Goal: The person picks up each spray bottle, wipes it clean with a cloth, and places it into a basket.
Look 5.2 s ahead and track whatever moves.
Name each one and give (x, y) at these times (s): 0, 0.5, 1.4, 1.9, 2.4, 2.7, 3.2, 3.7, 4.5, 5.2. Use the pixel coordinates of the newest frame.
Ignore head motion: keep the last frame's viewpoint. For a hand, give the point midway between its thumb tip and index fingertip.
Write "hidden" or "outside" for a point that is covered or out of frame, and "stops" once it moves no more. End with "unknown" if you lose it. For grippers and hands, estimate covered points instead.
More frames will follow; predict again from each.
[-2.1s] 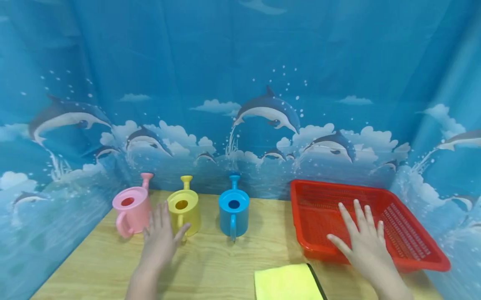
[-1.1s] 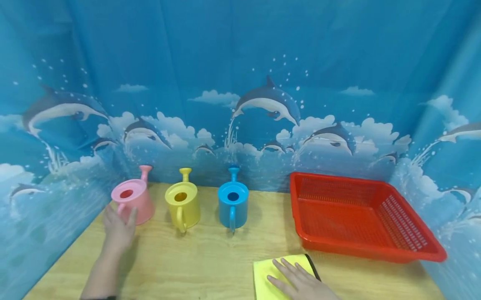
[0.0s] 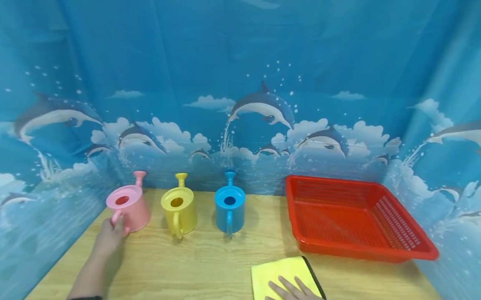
pink watering can: (129, 208) (130, 209) (127, 213) (118, 211) (119, 198) (134, 193) (181, 200) (235, 206) (256, 211) (253, 200)
yellow cloth with black trim: (284, 279) (284, 279) (279, 277) (279, 271) (286, 248) (294, 232) (300, 216) (306, 197) (277, 204) (267, 205)
left hand: (118, 218) (119, 219) (115, 220) (97, 217) (97, 202) (108, 194) (153, 196) (208, 198) (236, 202) (239, 207)
right hand: outside outside (272, 299) (283, 277) (291, 248) (300, 231) (312, 212) (314, 195) (275, 216) (261, 203)

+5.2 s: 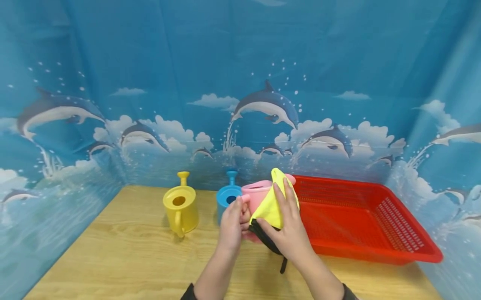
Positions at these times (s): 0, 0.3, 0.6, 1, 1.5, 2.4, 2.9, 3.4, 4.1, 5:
pink watering can: (256, 200) (251, 201) (243, 196) (245, 191) (252, 197) (249, 222) (237, 198) (244, 193) (243, 210) (235, 196)
yellow cloth with black trim: (272, 205) (273, 202) (279, 204) (277, 205) (277, 224) (270, 193) (267, 199) (269, 217) (264, 189) (262, 207)
left hand: (242, 207) (237, 205) (238, 204) (238, 205) (228, 202) (234, 204) (227, 202) (217, 198) (223, 202) (210, 198)
right hand: (264, 203) (257, 212) (253, 220) (254, 223) (254, 251) (249, 206) (250, 217) (253, 240) (254, 196) (247, 224)

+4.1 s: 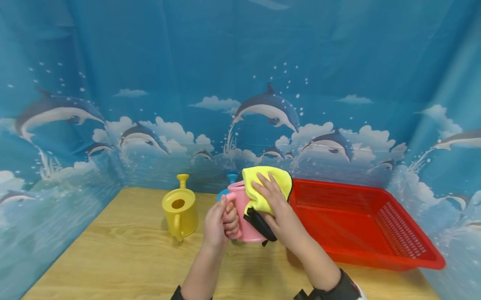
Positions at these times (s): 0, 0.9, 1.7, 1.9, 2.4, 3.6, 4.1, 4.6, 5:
pink watering can: (244, 213) (236, 199) (237, 202) (239, 206) (239, 206) (241, 204) (247, 207) (241, 200) (242, 201)
yellow cloth with black trim: (265, 193) (263, 211) (264, 209) (265, 198) (264, 195) (270, 206) (275, 190) (272, 209) (275, 222)
left hand: (224, 205) (210, 201) (211, 203) (214, 204) (211, 204) (206, 204) (211, 206) (207, 205) (205, 204)
right hand: (255, 199) (248, 228) (254, 222) (255, 208) (254, 203) (265, 203) (270, 186) (269, 205) (272, 218)

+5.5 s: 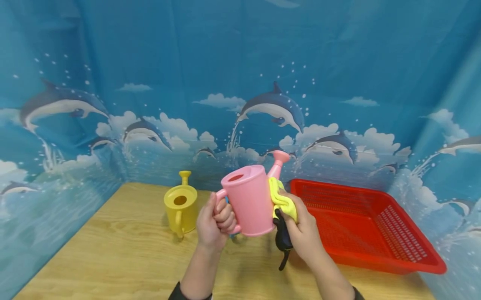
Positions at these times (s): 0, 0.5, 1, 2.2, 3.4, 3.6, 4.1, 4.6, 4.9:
yellow cloth with black trim: (283, 208) (287, 177) (283, 179) (285, 191) (282, 208) (284, 209) (286, 218) (300, 222) (304, 220)
right hand: (279, 202) (283, 182) (279, 181) (283, 189) (279, 204) (281, 207) (284, 213) (308, 211) (313, 209)

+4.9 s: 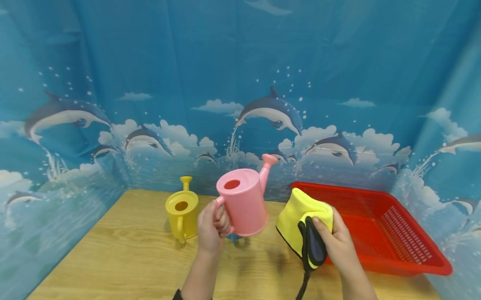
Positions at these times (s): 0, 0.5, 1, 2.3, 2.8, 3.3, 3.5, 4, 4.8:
pink watering can: (243, 203) (247, 205) (250, 207) (252, 215) (256, 219) (254, 222) (249, 221) (247, 223) (274, 248)
yellow cloth with black trim: (304, 223) (314, 219) (316, 219) (328, 215) (324, 215) (283, 207) (273, 214) (272, 217) (241, 210)
left hand: (214, 212) (221, 213) (236, 214) (250, 237) (257, 241) (264, 248) (268, 250) stops
right hand: (313, 211) (324, 209) (328, 208) (338, 206) (334, 205) (278, 198) (263, 211) (261, 220) (234, 216)

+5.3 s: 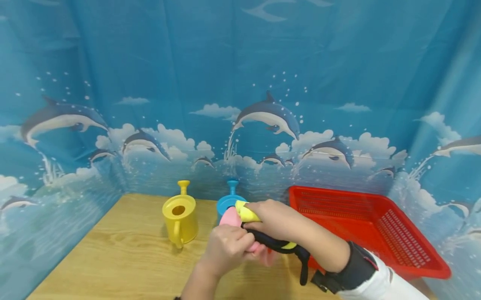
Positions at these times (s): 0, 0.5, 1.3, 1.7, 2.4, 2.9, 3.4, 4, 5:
pink watering can: (240, 227) (238, 225) (265, 252) (237, 229) (252, 240) (253, 244) (246, 240) (252, 242) (239, 241)
yellow cloth with black trim: (250, 216) (257, 220) (228, 215) (245, 216) (254, 217) (242, 213) (262, 218) (253, 217) (258, 215)
left hand: (253, 246) (254, 249) (251, 250) (245, 244) (254, 254) (246, 254) (242, 249) (247, 252) (232, 253)
right hand: (244, 225) (250, 225) (227, 223) (244, 226) (246, 220) (234, 218) (256, 225) (245, 222) (249, 221)

